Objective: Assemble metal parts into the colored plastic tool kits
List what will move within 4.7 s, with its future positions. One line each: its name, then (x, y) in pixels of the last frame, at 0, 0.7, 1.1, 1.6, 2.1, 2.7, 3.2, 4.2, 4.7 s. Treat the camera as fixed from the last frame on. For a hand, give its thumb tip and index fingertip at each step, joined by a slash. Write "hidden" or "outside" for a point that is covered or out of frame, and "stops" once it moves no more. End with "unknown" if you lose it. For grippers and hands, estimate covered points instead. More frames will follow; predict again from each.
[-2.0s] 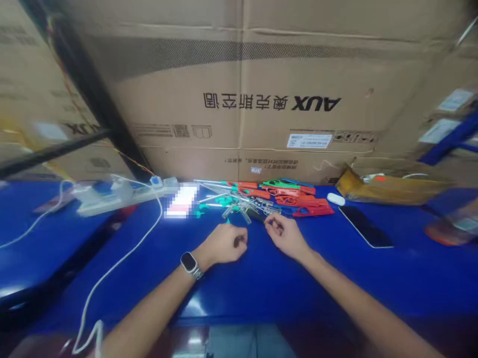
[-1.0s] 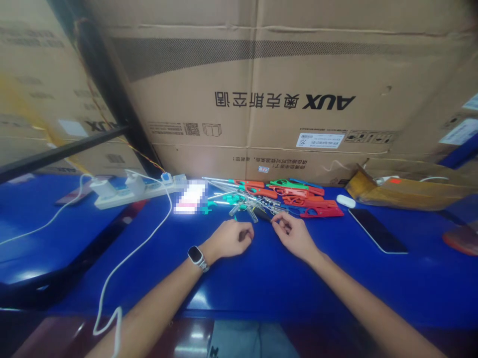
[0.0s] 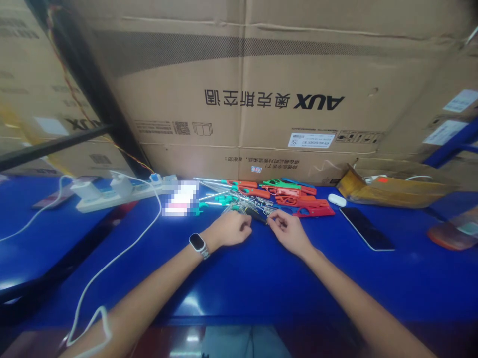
red plastic lighter shell half: hidden hidden hidden hidden hidden hidden (287, 189) (233, 224) (232, 230)
left hand: (245, 229)/(245, 235) (244, 230)/(249, 232) (244, 228)/(249, 231) (235, 213)/(240, 212) (247, 203)/(250, 203) (272, 193)/(275, 187) (271, 190)/(275, 183) (212, 206)/(218, 201) (220, 196)/(222, 192)
right hand: (267, 220)/(268, 223) (266, 222)/(266, 227) (266, 221)/(266, 226) (266, 223)/(265, 226) (280, 209)/(279, 210) (286, 194)/(285, 188) (284, 191)/(281, 190) (238, 231)/(234, 220) (236, 231)/(234, 222)

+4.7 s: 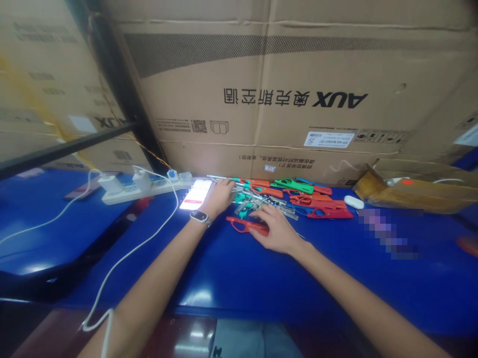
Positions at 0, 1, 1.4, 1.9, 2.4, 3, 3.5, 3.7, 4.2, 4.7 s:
metal tube with white wire: (223, 181) (233, 184) (232, 182) (233, 195) (235, 200) (234, 200) (239, 197) stops
left hand: (234, 192)/(236, 189) (240, 184)/(243, 183) (239, 183)/(239, 181) (238, 198)/(241, 197) (247, 204)/(244, 206) (252, 203)/(245, 209) (253, 203)/(264, 199) (253, 203)/(263, 200) (255, 206)/(258, 203) (256, 206)/(259, 205)
right hand: (251, 228)/(249, 218) (250, 202)/(256, 201) (251, 195)/(254, 197) (256, 210)/(256, 206) (256, 211)/(261, 216) (255, 211)/(259, 215) (258, 205)/(258, 201) (258, 205)/(258, 203) (259, 206)/(258, 204) (259, 206)/(259, 209)

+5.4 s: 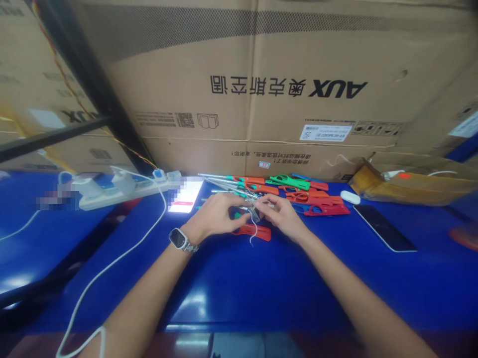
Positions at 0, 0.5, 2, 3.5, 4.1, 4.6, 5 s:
metal tube with white wire: (230, 205) (228, 208) (223, 215) (218, 211) (222, 210) stops
left hand: (249, 214)/(251, 210) (240, 211)/(237, 213) (232, 220)/(234, 220) (229, 217)/(236, 217) stops
right hand: (254, 206)/(257, 209) (258, 219)/(253, 215) (252, 230)/(248, 230) (240, 226)/(241, 221) (239, 232)/(238, 223) (240, 232)/(237, 222) (242, 229)/(241, 223)

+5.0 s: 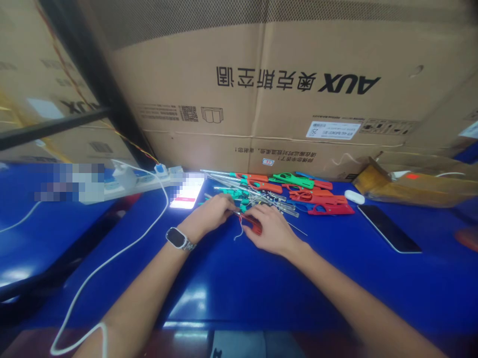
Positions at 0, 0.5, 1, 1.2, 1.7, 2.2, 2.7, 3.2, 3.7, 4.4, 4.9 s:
red plastic lighter shell half: (250, 224) (247, 223) (251, 222) (251, 222) (259, 222) (263, 224) (267, 229) (264, 222) (264, 223) (257, 223) (258, 223)
metal tube with white wire: (225, 206) (226, 207) (226, 206) (227, 207) (227, 210) (228, 210) (228, 210) (228, 213) (228, 212) (223, 217) (221, 219)
left hand: (231, 211)/(240, 215) (231, 213)/(240, 213) (240, 213)/(245, 217) (241, 213)/(245, 218) (241, 213)/(245, 217) (242, 213)/(245, 218) (242, 213)/(246, 218) (242, 215)/(246, 220) (244, 216)/(246, 222) (249, 216)/(250, 220) (251, 216)/(254, 222)
right hand: (245, 226)/(244, 220) (244, 228)/(250, 232) (245, 227)/(255, 230) (251, 227)/(252, 229) (267, 218)/(266, 221) (273, 219)/(270, 223) (276, 225)/(272, 227) (275, 229)/(274, 231) (279, 224)/(277, 227) (271, 222)/(269, 226) (272, 221)/(270, 224)

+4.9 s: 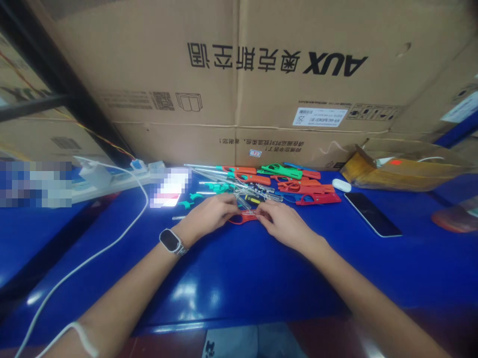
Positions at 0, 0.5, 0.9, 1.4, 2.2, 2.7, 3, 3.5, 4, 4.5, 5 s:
red plastic lighter shell half: (245, 218) (246, 217) (248, 215) (248, 215) (248, 216) (250, 216) (251, 215) (251, 216) stops
left hand: (236, 211)/(240, 217) (236, 213)/(241, 221) (235, 214)/(239, 222) (235, 214)/(239, 221) (239, 215)/(246, 218) (238, 215)/(246, 219) (241, 215)/(247, 218) (245, 220)/(253, 217) (247, 223)/(250, 220) (246, 223)/(254, 216) (247, 221)/(251, 220)
right hand: (259, 215)/(257, 218) (259, 215)/(255, 216) (256, 227)/(253, 218) (260, 225)/(252, 217) (260, 218)/(255, 217) (263, 216)/(260, 222) (265, 219)/(260, 222) (265, 219)/(260, 221) (267, 214)/(261, 213) (264, 215)/(264, 212) (262, 215)/(260, 216)

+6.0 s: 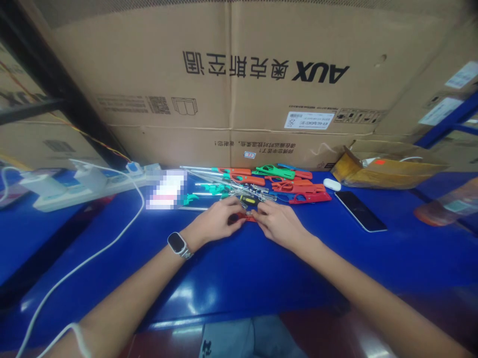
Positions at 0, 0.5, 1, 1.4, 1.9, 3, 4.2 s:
red plastic lighter shell half: (248, 218) (247, 218) (244, 219) (244, 218) (241, 216) (240, 213) (231, 213)
metal tube with white wire: (208, 209) (204, 212) (204, 211) (203, 211) (200, 212) (201, 210) (194, 211)
left hand: (244, 218)/(247, 217) (249, 211)/(250, 215) (246, 215)/(247, 215) (244, 216)/(247, 214) (242, 219)/(247, 212) (242, 217)/(249, 212) (217, 194)/(217, 192)
right hand: (256, 217)/(257, 219) (255, 218)/(251, 217) (246, 217)/(247, 215) (246, 216)/(247, 215) (250, 218)/(247, 218) (246, 226)/(246, 213) (242, 198)/(234, 197)

